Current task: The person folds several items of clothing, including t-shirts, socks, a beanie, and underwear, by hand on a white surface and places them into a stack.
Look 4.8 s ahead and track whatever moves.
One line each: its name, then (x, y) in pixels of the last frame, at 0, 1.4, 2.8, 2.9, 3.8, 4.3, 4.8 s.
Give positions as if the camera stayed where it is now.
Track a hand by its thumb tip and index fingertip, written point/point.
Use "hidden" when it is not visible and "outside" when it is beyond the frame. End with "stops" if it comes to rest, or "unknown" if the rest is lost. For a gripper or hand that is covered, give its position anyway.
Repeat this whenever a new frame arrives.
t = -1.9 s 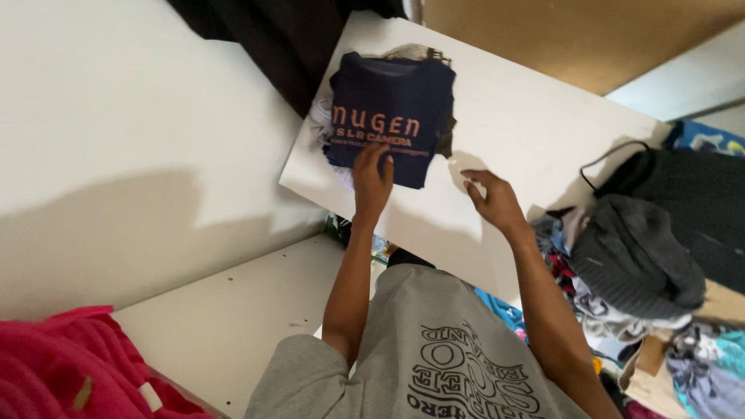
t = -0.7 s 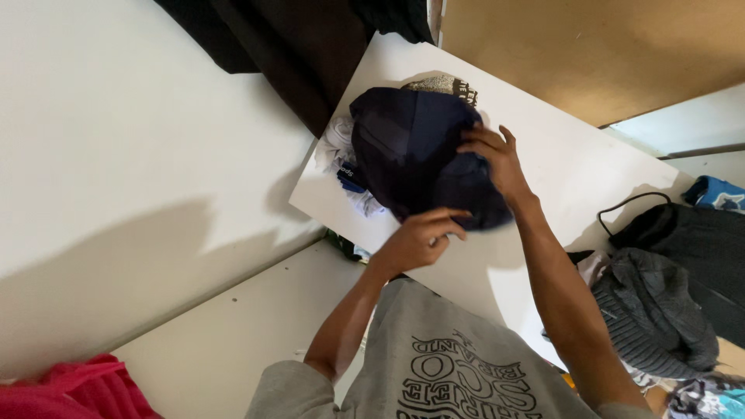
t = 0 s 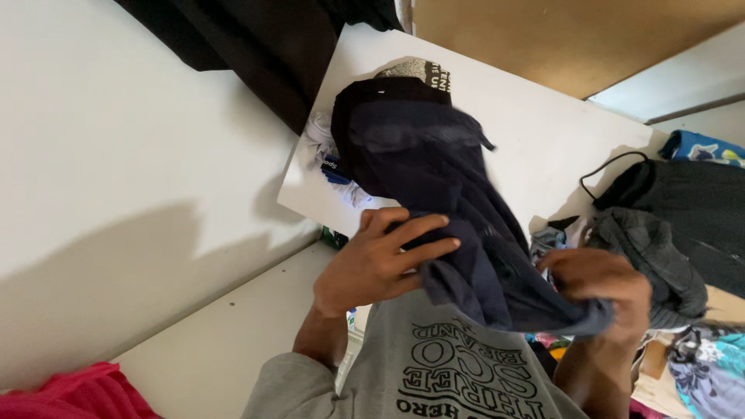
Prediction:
navy t-shirt with pink lettering: (477, 233) (559, 418) outside outside (620, 415) stops
black Urban Sole t-shirt: (361, 111) (361, 111) (361, 111) (361, 111) (361, 111) (361, 111) (390, 133)
left hand: (427, 275)/(456, 247) (481, 362)/(481, 366) outside outside (561, 293)/(564, 281) (408, 193)/(408, 183) (357, 121)/(322, 111)
right hand: (586, 322)/(561, 309) outside outside outside (571, 319)/(574, 308) (471, 242)/(471, 230) (426, 137)/(431, 105)

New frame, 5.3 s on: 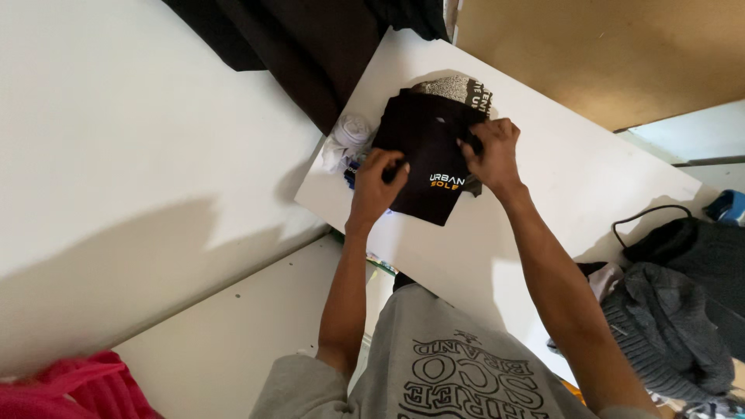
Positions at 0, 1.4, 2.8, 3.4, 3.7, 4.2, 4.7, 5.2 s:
black Urban Sole t-shirt: (425, 154) (478, 355) (574, 181) (592, 173) (567, 179) (598, 344) outside outside
left hand: (403, 165)/(397, 153) (453, 412)/(481, 408) (578, 125)/(590, 104) (530, 92)/(575, 81) (499, 105)/(537, 91) outside outside outside
right hand: (464, 146)/(469, 131) outside/(575, 418) outside outside outside outside outside outside

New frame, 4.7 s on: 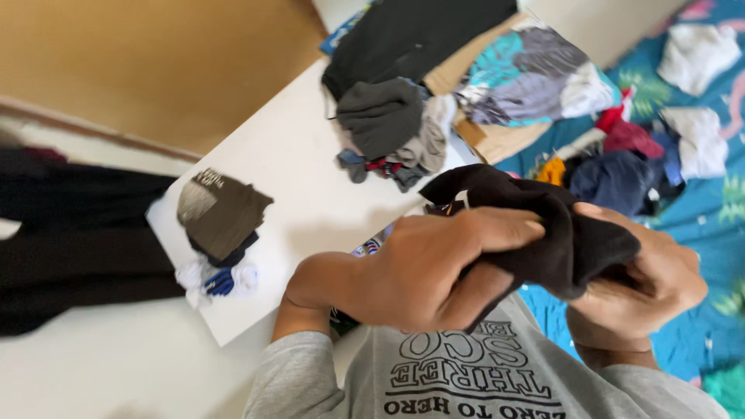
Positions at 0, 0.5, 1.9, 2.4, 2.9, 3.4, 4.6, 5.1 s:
black Urban Sole t-shirt: (547, 227) (631, 286) (577, 221) stops
olive-brown printed t-shirt: (223, 213) (223, 213) (223, 213) (223, 213) (223, 213) (238, 226) (292, 216) (294, 216)
left hand: (508, 269)/(523, 233) (628, 315)/(663, 216) (484, 231)/(483, 211) (350, 235)/(346, 222) (275, 268)/(270, 259) (242, 304)/(234, 298) (268, 257)/(234, 251) (206, 269)/(203, 256)
right hand: (538, 249)/(587, 214) (721, 276)/outside (520, 191)/(518, 187) (379, 207)/(379, 201) (297, 242)/(295, 238) (253, 269)/(223, 258) (218, 215)/(215, 224) (266, 228)/(251, 208)

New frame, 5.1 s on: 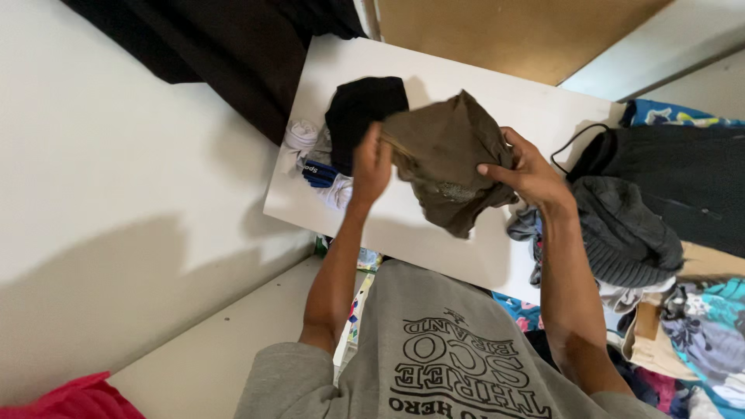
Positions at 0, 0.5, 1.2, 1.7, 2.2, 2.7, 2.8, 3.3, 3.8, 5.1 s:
olive-brown printed t-shirt: (448, 157) (459, 135) (475, 218) (466, 218) (462, 224) (467, 233) (470, 235) (506, 206) (473, 230) outside
left hand: (386, 138)/(390, 124) (369, 84)/(377, 78) (517, 287)/(514, 272) (461, 210)/(457, 206) (456, 232)/(454, 231) (465, 218)/(458, 205) (454, 206)/(453, 199) (369, 159)/(378, 150) (534, 297)/(560, 294) outside
right hand: (480, 169)/(483, 137) (548, 148)/(542, 144) (497, 226)/(491, 225) (470, 269)/(460, 261) (486, 251)/(484, 231) (487, 229)/(477, 231) (510, 229)/(497, 223) (649, 268)/(636, 240) (544, 282)/(526, 253) outside

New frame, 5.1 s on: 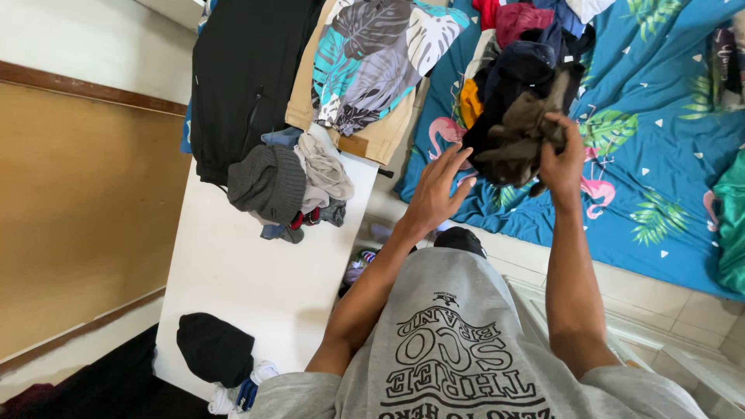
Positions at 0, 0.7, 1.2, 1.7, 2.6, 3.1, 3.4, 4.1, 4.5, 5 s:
olive-brown printed t-shirt: (524, 134) (504, 138) stops
black t-shirt with red print: (215, 347) (215, 347) (215, 347) (215, 347) (174, 310) (190, 299) (206, 277) (247, 246) (224, 262) (192, 281)
left hand: (472, 181)/(467, 148) (393, 222)/(390, 206) (239, 329)/(231, 322) (194, 385)/(182, 387) (147, 389)/(137, 392) (144, 379)/(94, 400) (87, 411)/(89, 398) (190, 288)/(196, 298) (104, 323)/(124, 324) (24, 368)/(37, 360)
right hand: (550, 143)/(551, 117) (463, 172)/(457, 170) (275, 295)/(272, 293) (199, 362)/(197, 362) (172, 356)/(150, 362) (92, 348)/(94, 353) (79, 334)/(87, 341) (202, 280)/(174, 267) (131, 278)/(130, 270) (101, 328)/(92, 318)

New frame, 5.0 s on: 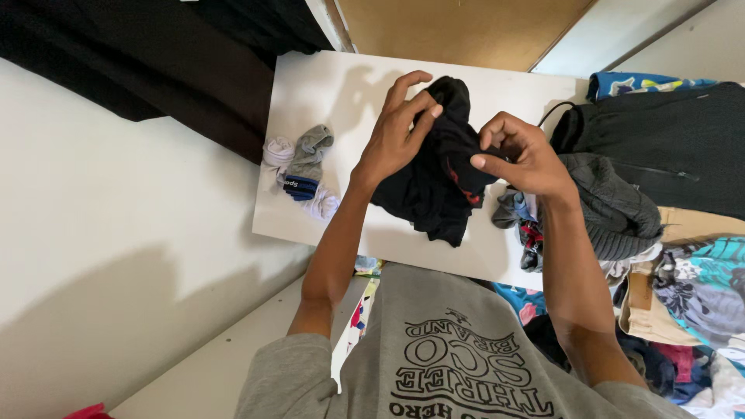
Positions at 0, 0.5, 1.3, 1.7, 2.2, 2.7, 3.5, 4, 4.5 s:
black t-shirt with red print: (436, 163) (435, 180) (506, 122) (491, 92) (466, 90) (507, 103) (554, 255) (630, 361) outside
left hand: (434, 106)/(431, 106) (413, 107)/(421, 119) (354, 118)/(336, 92) (317, 54)/(309, 63) (334, 46)/(343, 56) (493, 136)/(542, 86) (562, 325)/(629, 261) (625, 388)/(669, 336) outside
right hand: (475, 163)/(480, 147) (452, 164)/(446, 144) (696, 39)/(714, 44) outside/(732, 28) (635, 56)/(640, 49) (575, 130)/(563, 121) (571, 296)/(615, 285) (627, 395)/(679, 407) outside

